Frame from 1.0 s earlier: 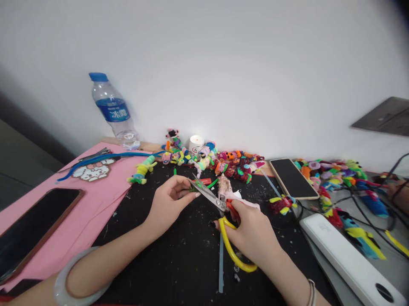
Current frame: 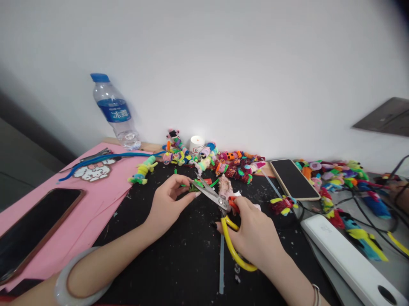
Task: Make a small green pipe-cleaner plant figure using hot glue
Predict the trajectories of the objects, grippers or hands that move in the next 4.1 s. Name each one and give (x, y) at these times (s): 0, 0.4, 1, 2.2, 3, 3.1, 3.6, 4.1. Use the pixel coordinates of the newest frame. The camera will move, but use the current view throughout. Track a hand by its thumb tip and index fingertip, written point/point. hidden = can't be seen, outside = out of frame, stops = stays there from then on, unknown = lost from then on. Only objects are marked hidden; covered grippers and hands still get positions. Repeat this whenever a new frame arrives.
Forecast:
scissors with yellow and red handles: (227, 212) (226, 214) (226, 214) (223, 216) (223, 216) (223, 216) (223, 216) (235, 206)
right hand: (222, 221)/(233, 213) (220, 223)/(232, 219) (221, 220)/(238, 224) (219, 222)/(233, 225) (218, 222)/(230, 221) (218, 222)/(230, 222) (219, 222)/(232, 224) (230, 215)/(238, 208)

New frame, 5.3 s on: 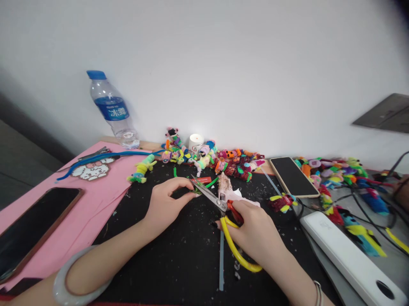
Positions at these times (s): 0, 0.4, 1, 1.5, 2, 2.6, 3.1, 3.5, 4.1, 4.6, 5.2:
left hand: (194, 192)/(191, 190) (195, 193)/(192, 190) (195, 193)/(192, 190) (195, 192)/(191, 189) (194, 194)/(192, 192) (196, 193)/(192, 190) (197, 193)/(193, 183) (199, 193)/(184, 176) (198, 190)/(186, 176) stops
right hand: (221, 220)/(234, 221) (220, 221)/(237, 223) (220, 222)/(237, 226) (219, 221)/(230, 212) (218, 222)/(231, 216) (222, 217)/(237, 221) (225, 217)/(232, 213) (223, 218)/(231, 215) (225, 214)/(236, 216) (221, 217)/(232, 212) (221, 217)/(234, 216)

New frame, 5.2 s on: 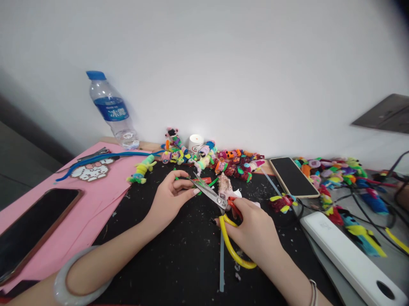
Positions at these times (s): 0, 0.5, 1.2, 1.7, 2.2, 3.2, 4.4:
right hand: (221, 217)/(234, 216) (223, 218)/(238, 224) (222, 219)/(233, 216) (221, 221)/(233, 221) (219, 224)/(231, 211) (222, 220)/(232, 216) (227, 213)/(237, 211)

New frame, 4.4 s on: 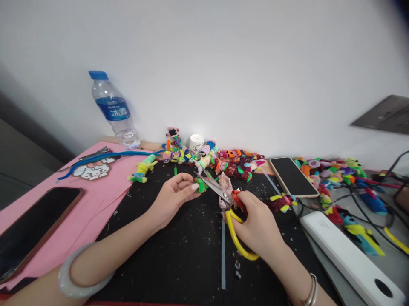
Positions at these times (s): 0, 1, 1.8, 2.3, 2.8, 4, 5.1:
scissors with yellow and red handles: (231, 205) (229, 208) (229, 207) (228, 208) (228, 206) (233, 201) (227, 195)
small green pipe-cleaner figure: (201, 184) (202, 190) (200, 185) (199, 186) (199, 184) (194, 180) (206, 197)
left hand: (197, 186)/(193, 183) (199, 189)/(199, 185) (200, 190)/(195, 182) (200, 191)/(194, 185) (199, 190)/(192, 185) (194, 183)/(191, 178) (204, 203)/(203, 195)
right hand: (228, 212)/(237, 210) (225, 216)/(234, 214) (226, 214)/(236, 211) (224, 217)/(236, 217) (224, 216)/(234, 206) (227, 205)/(239, 210) (225, 200)/(229, 206)

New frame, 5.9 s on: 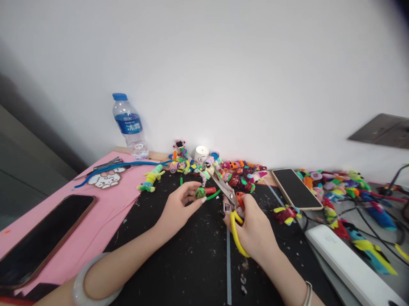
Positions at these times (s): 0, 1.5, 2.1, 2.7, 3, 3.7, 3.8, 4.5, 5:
scissors with yellow and red handles: (235, 207) (230, 218) (229, 216) (227, 219) (227, 218) (227, 217) (227, 217) (226, 219) (229, 214)
left hand: (204, 199)/(202, 188) (202, 200)/(196, 199) (202, 195)/(199, 190) (203, 199)/(197, 197) (203, 198)/(196, 195) (202, 197)/(197, 193) stops
right hand: (231, 213)/(237, 207) (225, 222)/(240, 230) (222, 224)/(234, 217) (221, 226)/(234, 225) (222, 224)/(238, 228) (222, 226)/(234, 221) (221, 225)/(233, 223) (219, 224)/(235, 230) (224, 224)/(234, 218)

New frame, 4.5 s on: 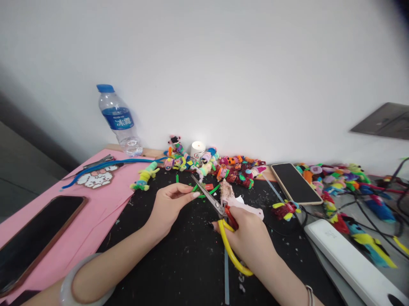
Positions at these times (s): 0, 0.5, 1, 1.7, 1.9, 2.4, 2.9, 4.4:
scissors with yellow and red handles: (224, 217) (227, 211) (224, 215) (232, 209) (230, 209) (225, 216) stops
right hand: (216, 222)/(233, 228) (221, 222)/(232, 216) (217, 223)/(231, 223) (223, 219)/(234, 215) (224, 220)/(234, 212) (219, 222)/(233, 222) (217, 223)/(232, 226) (219, 224)/(235, 230)

